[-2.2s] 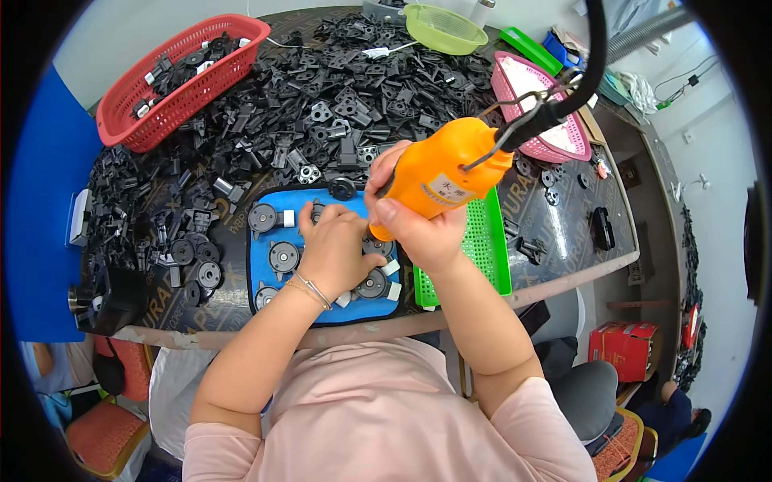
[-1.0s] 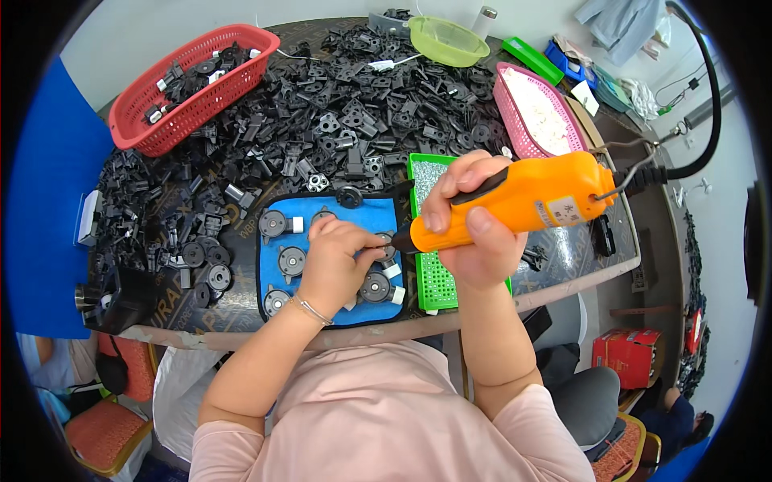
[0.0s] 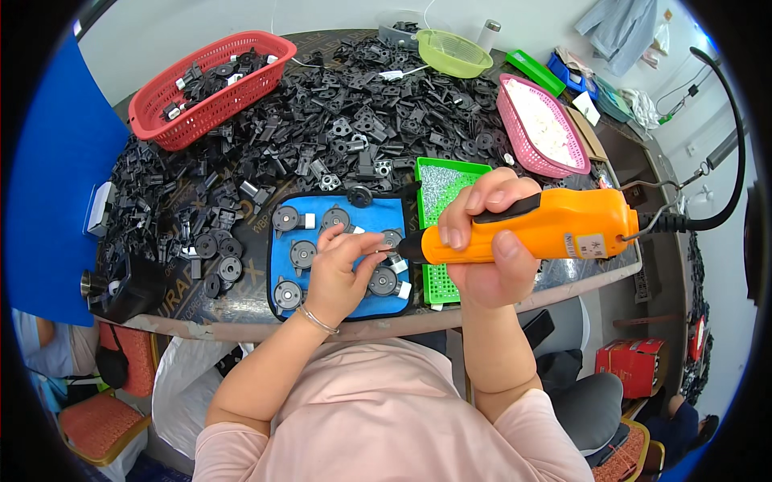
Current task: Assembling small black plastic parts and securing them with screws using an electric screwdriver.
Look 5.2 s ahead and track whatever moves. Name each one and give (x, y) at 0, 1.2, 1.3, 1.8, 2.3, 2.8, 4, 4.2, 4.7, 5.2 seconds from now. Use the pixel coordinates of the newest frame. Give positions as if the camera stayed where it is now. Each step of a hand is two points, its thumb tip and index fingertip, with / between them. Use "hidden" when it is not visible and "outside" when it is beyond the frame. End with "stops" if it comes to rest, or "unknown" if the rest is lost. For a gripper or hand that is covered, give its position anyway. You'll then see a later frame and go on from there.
orange electric screwdriver: (531, 228) (469, 193) (466, 194) (494, 184) (505, 188) (515, 192) (504, 177) (552, 193) (541, 203) (540, 204)
round black plastic assembly with white tab: (335, 221) (335, 221) (335, 221) (335, 221) (335, 221) (335, 221) (335, 221) (335, 221) (354, 226) (371, 236)
left hand: (380, 256)/(380, 241) (386, 261)/(390, 234) (385, 259)/(387, 238) (382, 258)/(390, 236) (396, 267)/(396, 235) (396, 269)/(393, 240) (393, 272)/(391, 242) (355, 241)/(339, 194) (360, 257)/(352, 201) (362, 270)/(381, 210)
right hand: (508, 243)/(498, 198) (417, 207)/(428, 185) (409, 210)/(420, 189) (440, 201)/(444, 173) unknown

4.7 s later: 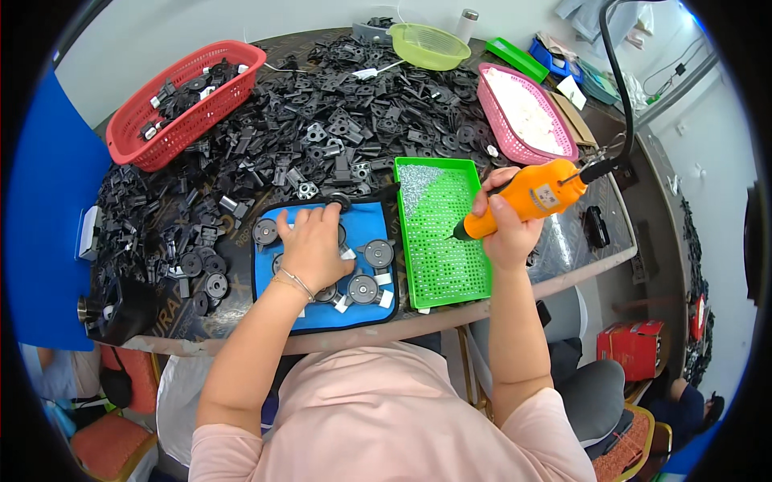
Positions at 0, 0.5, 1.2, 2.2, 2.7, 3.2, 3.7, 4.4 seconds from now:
orange electric screwdriver: (526, 199) (524, 199) (535, 198) (406, 159) (504, 185) (493, 182) (496, 176) (380, 171)
round black plastic assembly with white tab: (335, 234) (354, 242) stops
left hand: (345, 263)/(332, 207) (348, 277)/(362, 214) (351, 260)/(346, 231) stops
right hand: (492, 199)/(499, 181) (489, 199)/(497, 181) (498, 198)/(507, 175) (356, 184)/(363, 155) (469, 188)/(475, 170) (455, 186)/(460, 168) (457, 184)/(459, 159) (329, 202)/(336, 176)

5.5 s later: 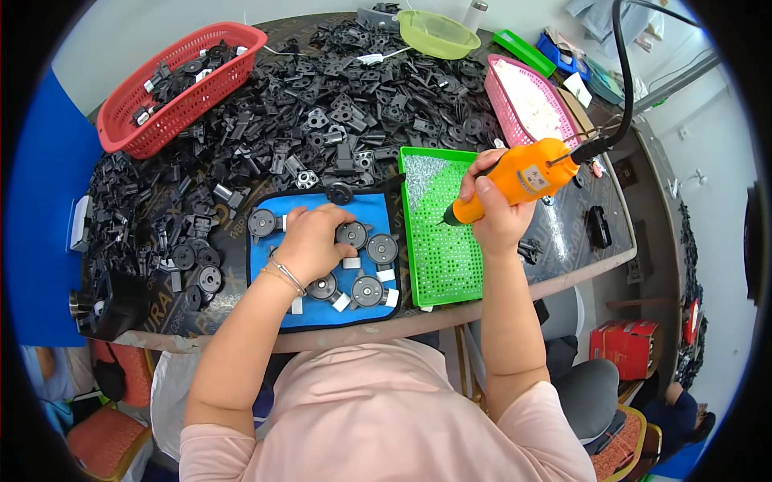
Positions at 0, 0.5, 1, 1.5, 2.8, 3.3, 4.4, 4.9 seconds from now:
orange electric screwdriver: (516, 180) (527, 178) (412, 177) (453, 170) (538, 199) (393, 206) (518, 179) (517, 176)
round black plastic assembly with white tab: (321, 286) (321, 286) (321, 286) (321, 286) (336, 270) stops
left hand: (349, 254)/(349, 223) (350, 252)/(350, 223) (352, 252)/(353, 224) (349, 253)/(351, 222) (339, 291)/(341, 256) (341, 288)/(341, 256) (336, 294)/(338, 256) (337, 292)/(339, 256)
right hand: (476, 181)/(484, 162) (486, 176)/(494, 157) (350, 204)/(360, 180) (394, 196)/(399, 152) (512, 201)/(510, 168) (331, 240)/(336, 212) (483, 181)/(492, 162) (483, 179)/(489, 163)

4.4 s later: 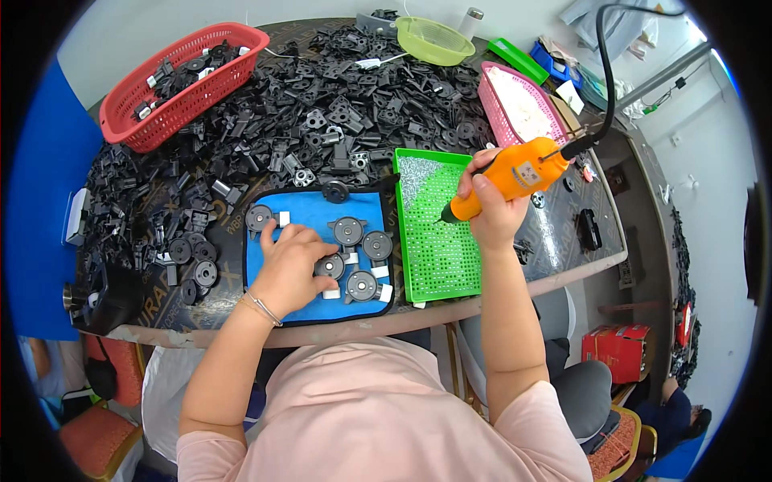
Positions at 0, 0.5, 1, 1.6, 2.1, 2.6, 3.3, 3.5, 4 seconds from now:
orange electric screwdriver: (509, 177) (508, 175) (425, 185) (357, 194) (514, 176) (521, 193) (487, 204) (409, 212) (367, 222)
right hand: (476, 179)/(484, 162) (475, 177)/(481, 162) (364, 214)/(369, 178) (300, 234)/(304, 207) (477, 191)/(476, 162) (487, 193)/(492, 177) (444, 224)/(439, 190) (345, 246)/(349, 213) (311, 266)/(310, 239)

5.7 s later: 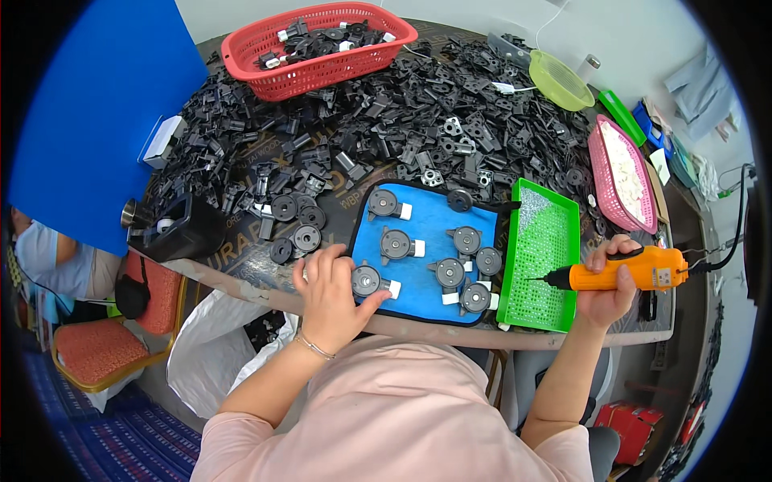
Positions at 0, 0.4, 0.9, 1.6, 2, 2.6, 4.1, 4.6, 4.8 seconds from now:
orange electric screwdriver: (625, 271) (620, 269) (621, 272) (619, 269) (601, 262) (528, 244) (606, 249) (619, 255) (618, 255)
round black plastic assembly with white tab: (365, 281) (372, 281) (415, 283) (415, 283) (420, 284) stops
left hand: (386, 295)/(353, 266) (391, 295)/(362, 269) (419, 305)/(417, 271) (416, 307)/(420, 267) (421, 306)/(424, 267) stops
right hand: (623, 271)/(625, 245) (618, 268)/(618, 244) (598, 265)/(612, 248) (593, 262)/(604, 247) (574, 269)/(574, 235) (462, 262)/(472, 233) (571, 264)/(573, 231) (595, 248)/(604, 233) (595, 249)/(604, 234)

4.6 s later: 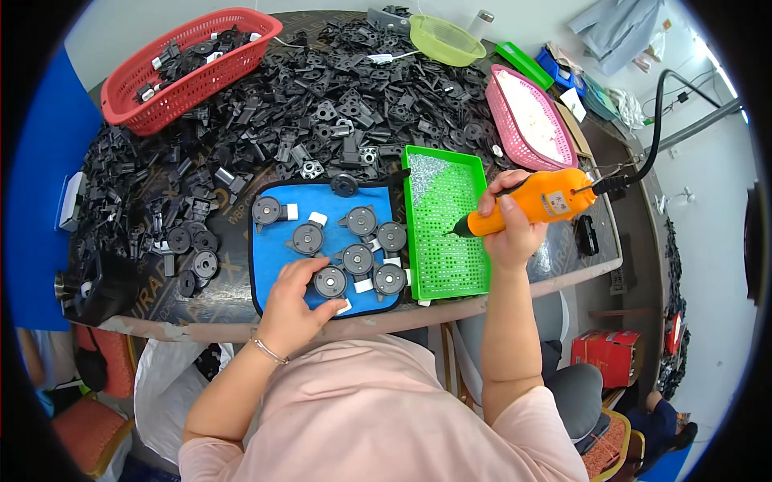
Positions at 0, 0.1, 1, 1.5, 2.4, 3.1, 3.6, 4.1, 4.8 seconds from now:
orange electric screwdriver: (532, 201) (531, 202) (439, 223) (373, 223) (511, 194) (484, 229) (403, 253) (524, 202) (527, 196)
left hand: (341, 306)/(326, 263) (339, 305)/(326, 266) (344, 302)/(330, 264) (346, 301)/(332, 265) (342, 302)/(328, 266) (344, 302)/(330, 264) (344, 302)/(330, 265) (341, 305)/(323, 265) (311, 264)/(297, 220)
right hand: (501, 200)/(509, 181) (501, 201)/(509, 182) (374, 251)/(379, 213) (314, 267)/(317, 234) (478, 195)/(482, 175) (444, 258)/(434, 214) (340, 300)/(339, 265) (519, 224)/(503, 184) (493, 196)/(500, 176)

